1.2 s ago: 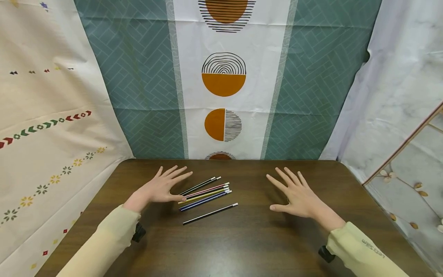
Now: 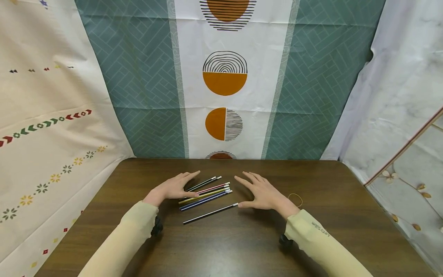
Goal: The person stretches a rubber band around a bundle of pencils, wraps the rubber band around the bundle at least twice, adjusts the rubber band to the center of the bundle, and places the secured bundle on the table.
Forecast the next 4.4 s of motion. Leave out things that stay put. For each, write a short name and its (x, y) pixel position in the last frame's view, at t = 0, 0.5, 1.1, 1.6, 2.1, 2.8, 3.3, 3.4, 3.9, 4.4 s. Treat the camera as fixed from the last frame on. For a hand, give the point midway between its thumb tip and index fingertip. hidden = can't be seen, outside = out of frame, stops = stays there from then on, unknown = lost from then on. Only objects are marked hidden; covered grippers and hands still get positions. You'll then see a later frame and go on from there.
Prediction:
left hand: (196, 184) (198, 186) (199, 191) (200, 194) (201, 198) stops
right hand: (235, 191) (230, 198) (230, 200) (228, 199) (227, 198) (228, 196) stops

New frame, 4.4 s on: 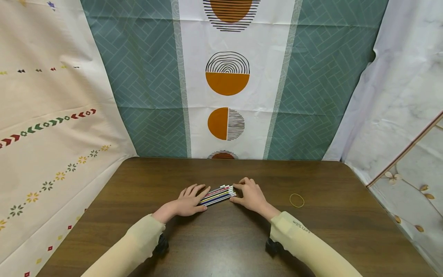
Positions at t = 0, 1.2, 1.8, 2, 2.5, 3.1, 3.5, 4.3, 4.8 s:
right hand: (229, 192) (227, 196) (231, 196) (234, 199) (232, 201) (229, 198) (227, 197) (223, 195) (220, 196)

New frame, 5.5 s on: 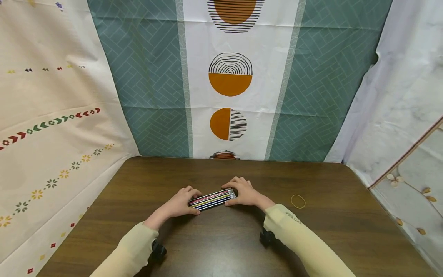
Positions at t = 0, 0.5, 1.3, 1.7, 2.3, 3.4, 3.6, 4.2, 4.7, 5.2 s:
bundle of colored pencils: (212, 200) (212, 200) (212, 200) (213, 200) (214, 201) (215, 199) (217, 199) (218, 200) stops
left hand: (198, 205) (199, 204) (200, 204) (201, 205) (200, 205) (204, 211) (205, 212) (209, 211) (209, 208) (213, 212)

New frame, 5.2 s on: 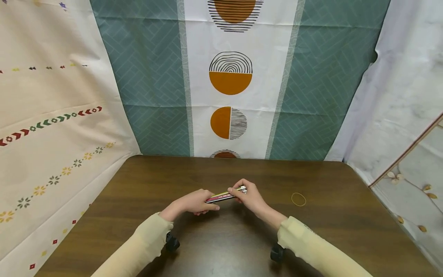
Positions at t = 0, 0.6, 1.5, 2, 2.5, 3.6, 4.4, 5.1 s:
bundle of colored pencils: (221, 197) (222, 197) (226, 198) (226, 195) (229, 196) (232, 198) stops
left hand: (213, 210) (226, 203) (225, 207) (225, 204) (228, 204) (232, 206) (237, 206) (237, 205)
right hand: (229, 191) (230, 190) (238, 191) (240, 195) (243, 192) (246, 196) (250, 199) (264, 194)

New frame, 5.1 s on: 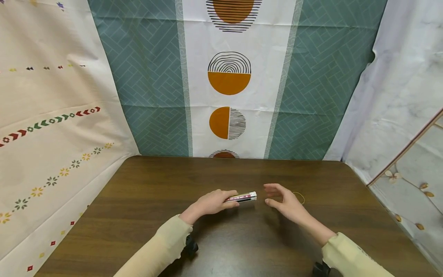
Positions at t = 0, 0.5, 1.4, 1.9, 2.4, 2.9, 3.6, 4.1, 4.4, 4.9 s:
yellow rubber band: (298, 198) (298, 198) (297, 198) (295, 198) (297, 200) (297, 201) (277, 191) (261, 192) (256, 192) (252, 190)
right hand: (263, 193) (288, 189) (295, 205) (295, 202) (294, 204) (293, 203) (273, 191) (258, 193) (252, 194) (250, 191)

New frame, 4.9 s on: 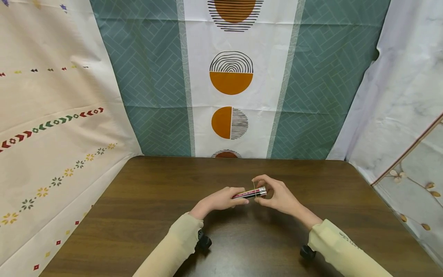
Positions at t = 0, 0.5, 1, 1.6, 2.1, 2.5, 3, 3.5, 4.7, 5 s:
bundle of colored pencils: (242, 195) (245, 193) (245, 183) (239, 176) (237, 177) (239, 173) (242, 181) (243, 185) (248, 211) (248, 207)
yellow rubber band: (255, 190) (258, 190) (258, 187) (253, 185) (254, 179) (257, 171) (261, 174) (259, 178) (262, 202) (263, 198)
left hand: (244, 203) (247, 200) (248, 191) (247, 175) (245, 174) (246, 172) (250, 181) (249, 188) (256, 217) (257, 213)
right hand: (252, 191) (257, 192) (255, 199) (252, 204) (252, 190) (269, 167) (262, 170) (256, 175) (252, 185) (253, 184)

